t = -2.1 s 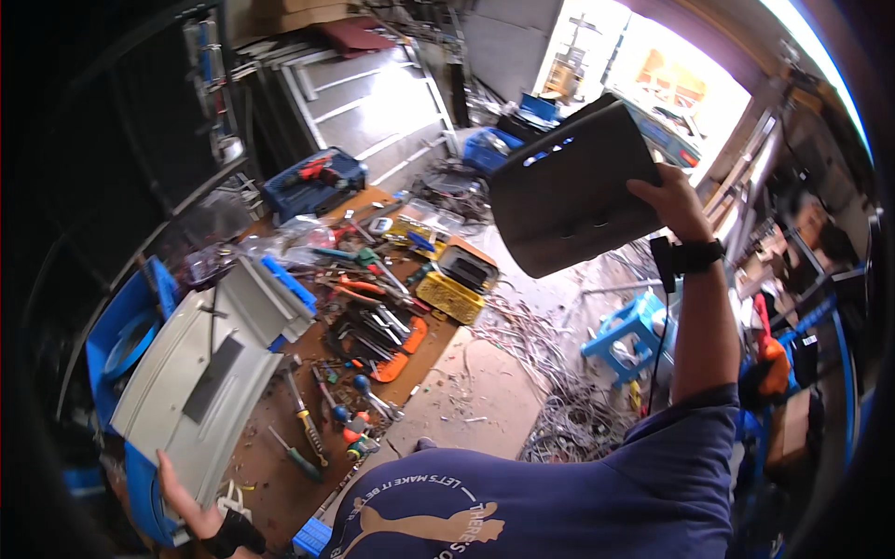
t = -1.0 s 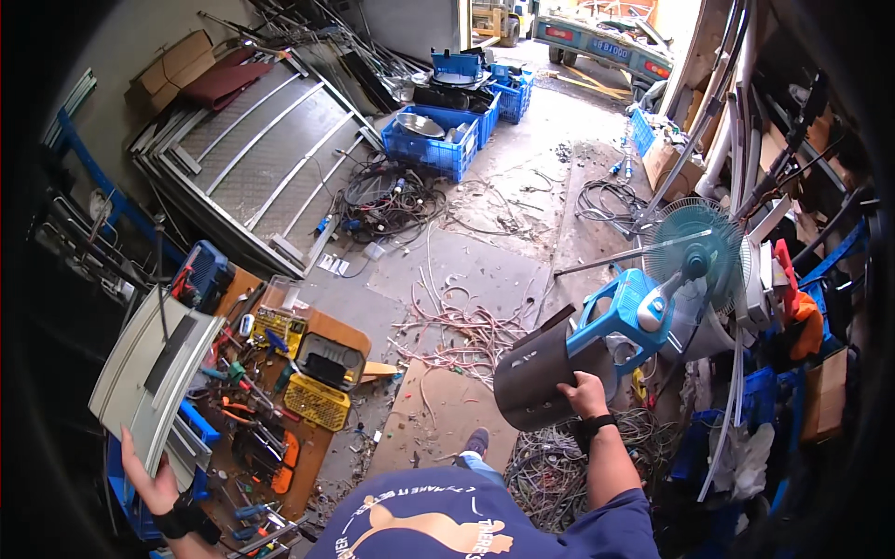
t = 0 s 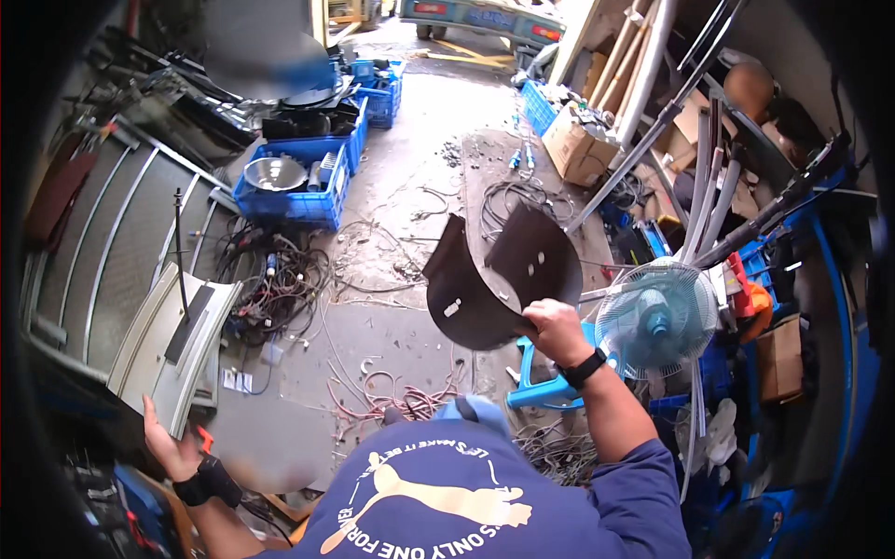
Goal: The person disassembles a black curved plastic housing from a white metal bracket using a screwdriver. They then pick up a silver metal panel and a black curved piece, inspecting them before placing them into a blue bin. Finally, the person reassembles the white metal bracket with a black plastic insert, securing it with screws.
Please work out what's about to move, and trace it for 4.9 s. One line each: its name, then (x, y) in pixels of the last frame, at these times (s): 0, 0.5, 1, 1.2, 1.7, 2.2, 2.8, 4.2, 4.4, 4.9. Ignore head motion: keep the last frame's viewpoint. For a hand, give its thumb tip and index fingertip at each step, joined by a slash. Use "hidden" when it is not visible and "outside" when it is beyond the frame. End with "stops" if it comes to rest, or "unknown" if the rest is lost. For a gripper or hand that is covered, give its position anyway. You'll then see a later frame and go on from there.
black curved housing: (496, 286) (466, 168) (432, 104) (430, 84) (403, 36) (315, 1) (305, 59) hidden hidden hidden
curved silver metal panel with rod: (175, 347) (211, 217) (222, 153) (234, 128) (237, 91) (257, 78) (267, 93) (327, 110) (344, 124) (324, 129)
left hand: (143, 399)/(158, 388) (171, 253)/(185, 252) (196, 168)/(203, 175) (206, 141)/(213, 147) (216, 95)/(221, 101) (262, 69)/(253, 77) (303, 79)/(281, 84) (352, 110)/(348, 120) (373, 121)/(371, 132) (356, 105)/(359, 116)
right hand: (519, 330)/(528, 323) (488, 191)/(492, 192) (458, 112)/(460, 109) (455, 84)/(455, 83) (422, 32)/(422, 31) (335, 7)/(337, 5) (317, 58)/(319, 56) (291, 63)/(281, 58) (287, 91)/(277, 90) (277, 124)/(272, 125)

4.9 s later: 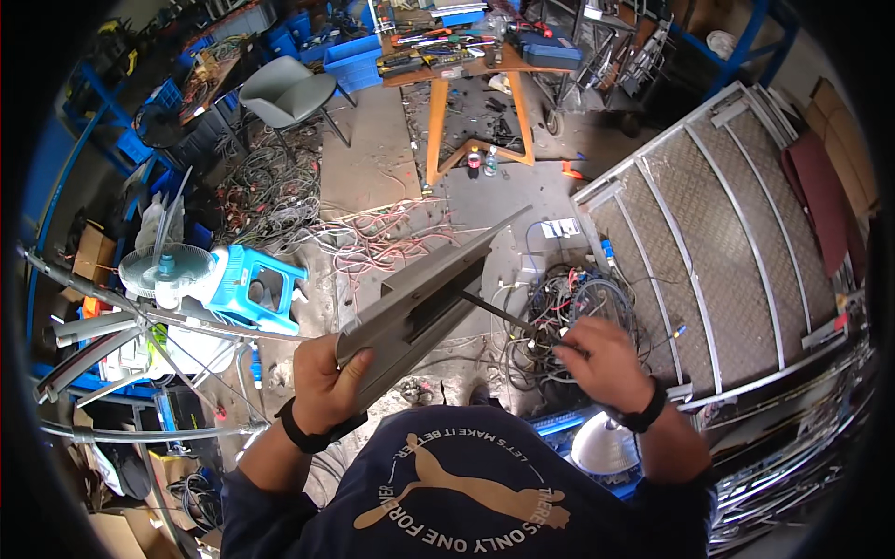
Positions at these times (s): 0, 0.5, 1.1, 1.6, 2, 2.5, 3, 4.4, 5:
curved silver metal panel with rod: (424, 305) (350, 243) (236, 172) (223, 137) (256, 86) (289, 49) (300, 23) outside outside
left hand: (371, 350)/(370, 342) (318, 277)/(321, 279) (222, 198)/(229, 198) (208, 158)/(215, 158) (239, 105)/(243, 109) (275, 60)/(276, 65) (284, 28)/(288, 30) outside outside
right hand: (562, 351)/(573, 347) (465, 284)/(479, 284) (278, 145)/(285, 139) (268, 106)/(275, 102) (292, 73)/(299, 73) (320, 42)/(326, 43) outside outside outside

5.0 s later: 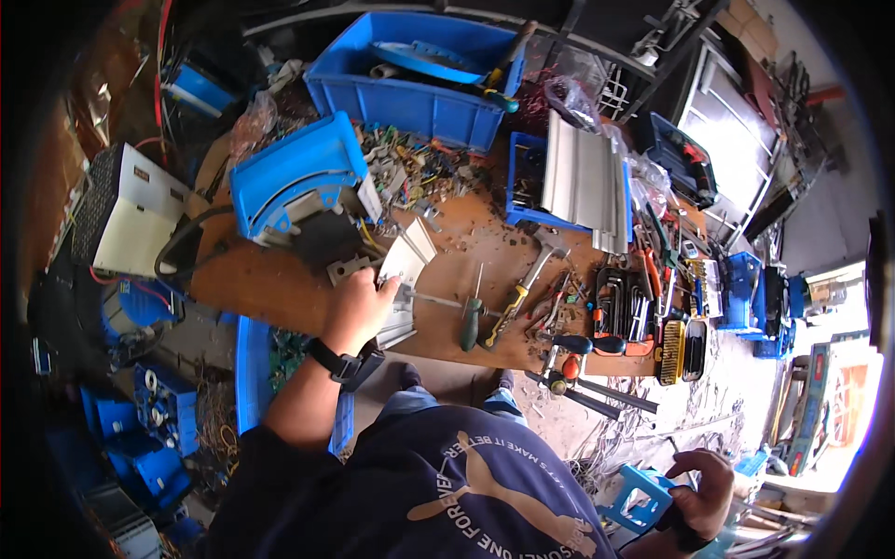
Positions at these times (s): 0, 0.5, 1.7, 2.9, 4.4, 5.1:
curved silver metal panel with rod: (400, 279) (427, 281) (424, 276) (381, 324) (375, 359) (385, 372)
left hand: (396, 283)/(377, 289) (423, 319)/(403, 286) (424, 317)/(400, 334) (357, 344)/(351, 351) (347, 397)/(356, 388) (413, 404)/(414, 409)
right hand: (665, 494)/(676, 462) (572, 472)/(573, 475) (579, 431)/(580, 434) (481, 361)/(484, 350) (460, 404)/(460, 394) (393, 422)/(400, 392)

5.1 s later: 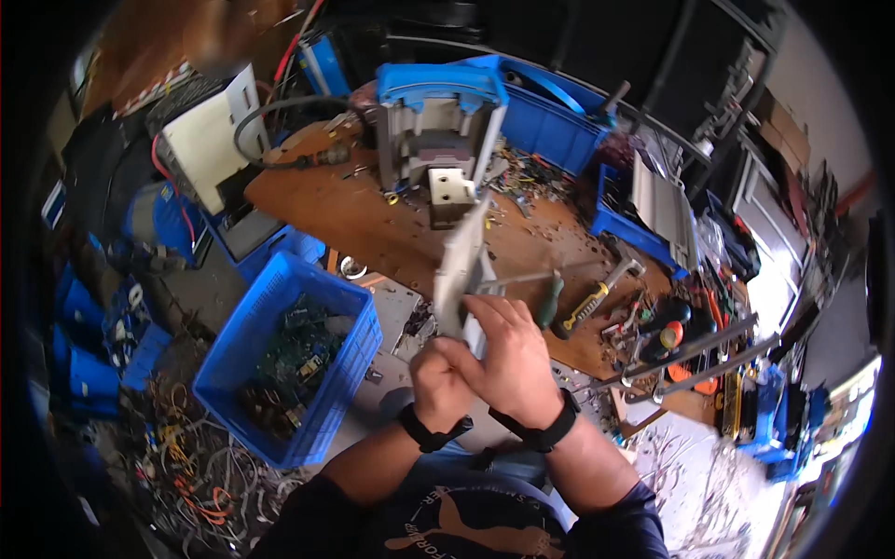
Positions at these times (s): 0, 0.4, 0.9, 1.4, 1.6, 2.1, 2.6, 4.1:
curved silver metal panel with rod: (464, 273) (499, 274) (510, 285) (516, 300) (520, 301) (526, 298) (533, 290) (506, 288)
left hand: (472, 350)/(468, 362) (539, 370)/(528, 365) (509, 376)/(490, 349) (499, 359)/(457, 281) (500, 361)/(465, 280) (510, 354)/(482, 284) (515, 345)/(479, 282) (477, 299)/(464, 256)
right hand: (450, 344)/(477, 302) (508, 343)/(516, 337) (540, 369)/(545, 348) (537, 395)/(547, 377) (537, 395)/(546, 383) (546, 387)/(556, 391) (559, 374)/(563, 356) (550, 375)/(573, 332)

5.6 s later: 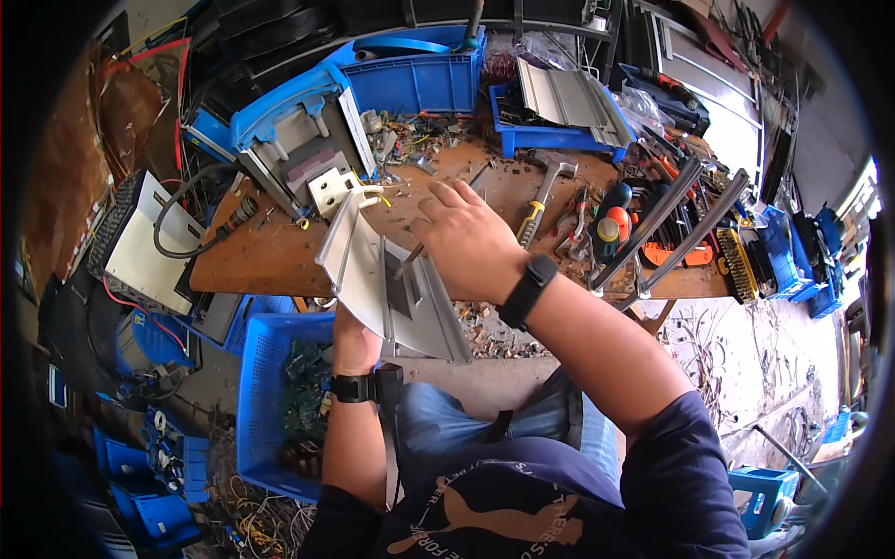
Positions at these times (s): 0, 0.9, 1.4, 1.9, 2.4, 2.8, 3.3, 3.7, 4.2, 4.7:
curved silver metal panel with rod: (389, 286) (422, 273) (435, 284) (453, 293) (464, 291) (414, 336) (380, 359) (344, 372) (352, 378) (360, 382)
left hand: (363, 301)/(362, 264) (361, 309)/(380, 284) (369, 311)/(405, 296) (384, 320)/(406, 301) (398, 326)/(414, 305) (385, 358)/(407, 316) (358, 356)/(387, 327) (327, 350)/(364, 322) (322, 357)/(354, 325) (332, 361)/(359, 330)
right hand: (435, 244)/(425, 229) (470, 263)/(448, 255) (483, 274)/(463, 266) (498, 283)/(481, 276) (507, 291)/(491, 282) (494, 317)/(483, 304) (468, 331)/(458, 322) (427, 344)/(411, 322) (436, 399)/(425, 358) (402, 423)/(409, 317)

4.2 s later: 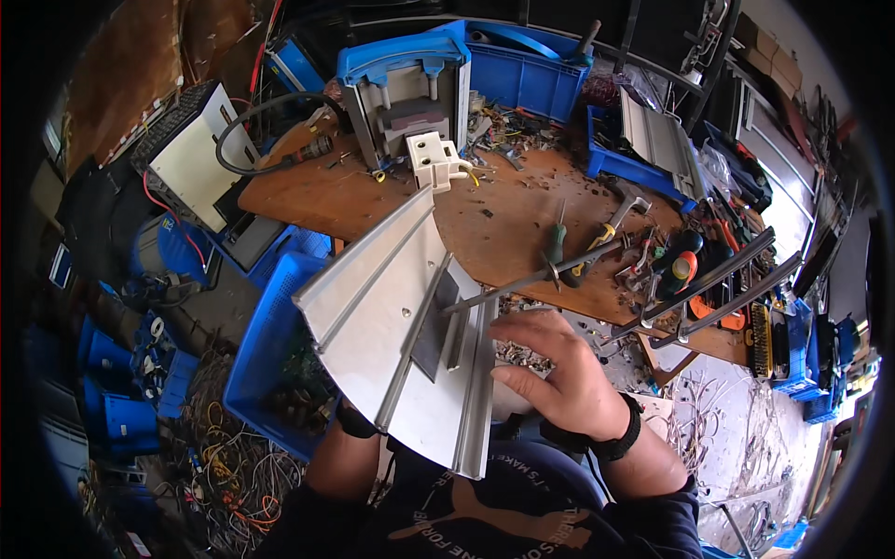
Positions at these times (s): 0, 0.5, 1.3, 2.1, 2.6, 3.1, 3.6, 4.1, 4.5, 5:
curved silver metal panel with rod: (408, 335) (420, 340) (453, 343) (413, 343) (399, 340) (360, 326) (376, 324) stops
left hand: (387, 305)/(426, 284) (396, 312)/(428, 291) (432, 364)/(415, 285) (414, 330)/(424, 298) (384, 334)/(405, 305) (361, 334)/(388, 305) (346, 338)/(377, 309) (343, 331)/(377, 304) (343, 327)/(378, 302) (345, 320)/(382, 297)
right hand: (501, 376)/(501, 334) (461, 391)/(487, 292) (475, 401)/(486, 287) (493, 354)/(493, 313) (462, 381)/(471, 352) (529, 307)/(527, 301) (504, 285)/(506, 310) (504, 287)/(511, 324) (504, 292)/(511, 326) (529, 310)/(511, 355)

